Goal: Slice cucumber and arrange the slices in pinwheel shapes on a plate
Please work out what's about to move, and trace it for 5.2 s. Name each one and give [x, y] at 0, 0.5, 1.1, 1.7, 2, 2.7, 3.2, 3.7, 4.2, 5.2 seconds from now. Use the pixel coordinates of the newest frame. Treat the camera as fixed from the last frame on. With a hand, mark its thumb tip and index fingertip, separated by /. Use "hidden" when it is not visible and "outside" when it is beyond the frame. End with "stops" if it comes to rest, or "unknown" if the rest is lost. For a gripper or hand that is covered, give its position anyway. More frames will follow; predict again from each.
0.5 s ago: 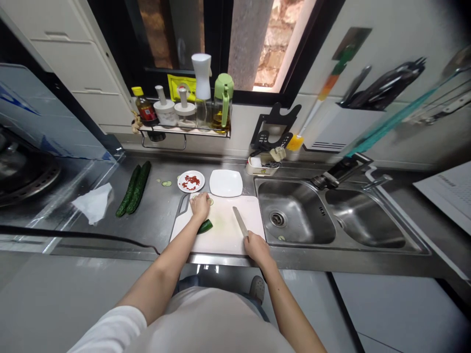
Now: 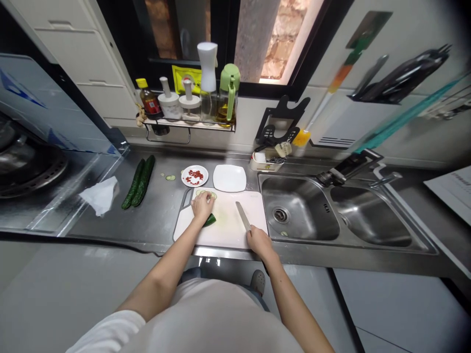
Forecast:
kitchen knife with black handle: [245, 220] [245, 220] [244, 218] [243, 218] [243, 218] [234, 220] [221, 222] [221, 223] [226, 230] [214, 214]
left hand: [212, 197]/[211, 196] [209, 213]/[208, 212] [211, 221]/[211, 215] [209, 221]/[210, 213] [210, 221]/[210, 212] [209, 220]/[211, 214] stops
right hand: [250, 231]/[249, 232] [250, 232]/[249, 232] [250, 231]/[249, 232] [249, 231]/[248, 231] [249, 231]/[248, 231] [239, 230]/[239, 231] [228, 231]/[227, 232] [227, 233]/[227, 234] [232, 240]/[231, 241] [218, 221]/[216, 219]

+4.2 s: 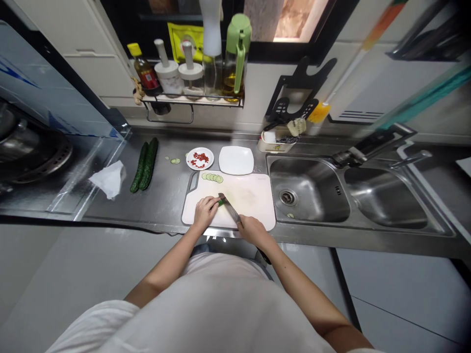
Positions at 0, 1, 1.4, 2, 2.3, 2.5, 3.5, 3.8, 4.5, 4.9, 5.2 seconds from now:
kitchen knife with black handle: [233, 213] [221, 197] [226, 206] [227, 206] [222, 198] [219, 195] [227, 208] [221, 196] [226, 205] [233, 214] [235, 214]
right hand: [240, 222]/[238, 223] [225, 204]/[223, 202] [233, 214]/[231, 213] [234, 216]/[232, 215] [228, 208]/[226, 206] [223, 203]/[223, 202] [234, 216]/[233, 216] [226, 205]/[226, 203] [232, 213]/[230, 211] [240, 224]/[238, 223] [243, 224]/[242, 223]

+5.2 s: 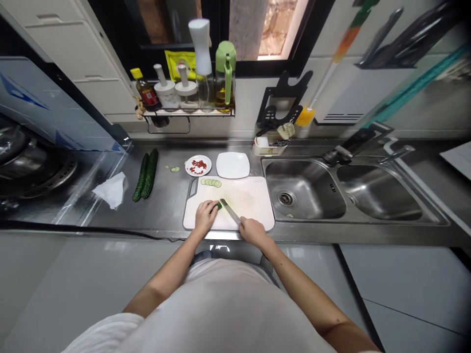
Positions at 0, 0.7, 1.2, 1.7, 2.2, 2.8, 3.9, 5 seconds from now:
kitchen knife with black handle: [234, 216] [241, 210] [245, 212] [246, 217] [248, 215] [249, 213] [248, 209] [229, 207]
thin cucumber slice: hidden [237, 207] [237, 203] [235, 202] [220, 185] stops
left hand: [217, 207]/[218, 201] [208, 194]/[208, 190] [237, 203]/[235, 200] [233, 203]/[232, 202] [218, 185]/[217, 184] [218, 186]/[220, 186] [209, 187]/[209, 185] [217, 205]/[219, 202]
right hand: [242, 224]/[241, 224] [249, 215]/[248, 213] [249, 214]/[248, 208] [252, 221]/[251, 214] [258, 222]/[257, 214] [259, 220]/[256, 213] [257, 215]/[254, 213] [232, 212]/[234, 215]

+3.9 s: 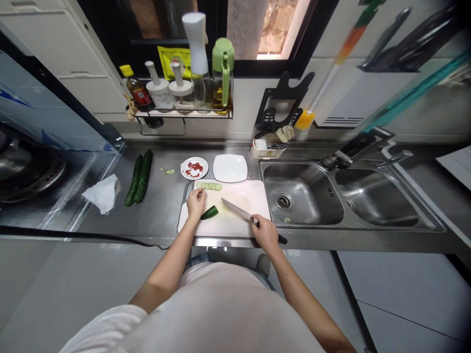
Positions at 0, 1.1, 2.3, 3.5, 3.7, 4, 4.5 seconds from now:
kitchen knife with black handle: [245, 215] [225, 213] [228, 221] [216, 205] [216, 205] [225, 219] [218, 209]
left hand: [204, 192]/[204, 189] [212, 211]/[215, 208] [216, 215]/[217, 212] stops
right hand: [254, 221]/[251, 219] [229, 219]/[230, 222] [235, 230]/[234, 232] [219, 214]/[219, 212] [221, 215]/[221, 214] [232, 228]/[231, 228] [224, 218]/[222, 217]

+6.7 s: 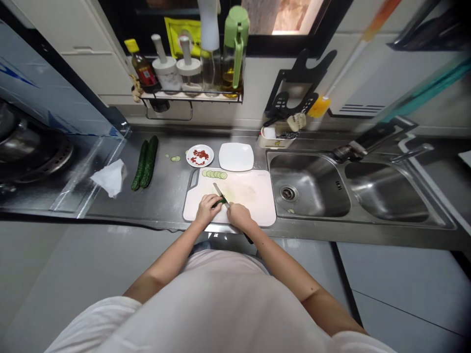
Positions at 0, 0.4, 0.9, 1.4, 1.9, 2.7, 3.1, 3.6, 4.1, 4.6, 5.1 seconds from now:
kitchen knife with black handle: [224, 199] [220, 193] [226, 201] [228, 206] [222, 196] [232, 212] [237, 207] [246, 207] [256, 201] stops
thin cucumber slice: hidden hidden hidden hidden hidden hidden hidden hidden [239, 204] [238, 200] [228, 178]
left hand: [221, 203]/[222, 199] [220, 203]/[222, 199] [220, 203]/[222, 199] [220, 203]/[222, 199] [220, 202]/[222, 199] [219, 201]/[221, 197] [218, 200]/[220, 194] [218, 188]/[220, 185] [238, 203]/[239, 201] [235, 196]/[237, 199] [226, 176]/[226, 175]
right hand: [230, 209]/[229, 209] [224, 203]/[224, 202] [232, 212]/[231, 212] [234, 215]/[233, 215] [227, 205]/[227, 204] [239, 221]/[238, 221] [244, 217]/[244, 218] [256, 215]/[255, 207] [260, 212]/[261, 213] stops

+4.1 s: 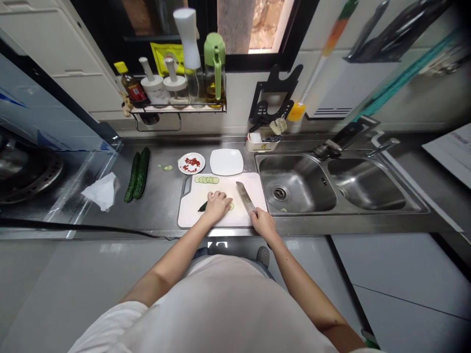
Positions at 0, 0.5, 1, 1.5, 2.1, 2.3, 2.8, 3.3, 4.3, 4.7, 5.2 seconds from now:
kitchen knife with black handle: [248, 202] [247, 202] [247, 201] [247, 201] [247, 201] [247, 201] [244, 201] [244, 200] [226, 206] stops
thin cucumber slice: [231, 206] [231, 202] [220, 182] stops
left hand: [231, 205]/[232, 203] [228, 199]/[230, 201] [218, 180]/[218, 180] [220, 181]/[218, 180] [216, 179]/[216, 176] [211, 182]/[211, 180] [209, 198]/[210, 196] [210, 200]/[211, 198] [215, 207]/[216, 204] stops
right hand: [253, 212]/[254, 214] [252, 212]/[253, 214] [253, 211]/[253, 213] [253, 211]/[253, 213] [253, 210]/[253, 213] [252, 211]/[252, 213] [250, 211]/[250, 212] [250, 210]/[251, 212] [233, 214]/[234, 216] stops

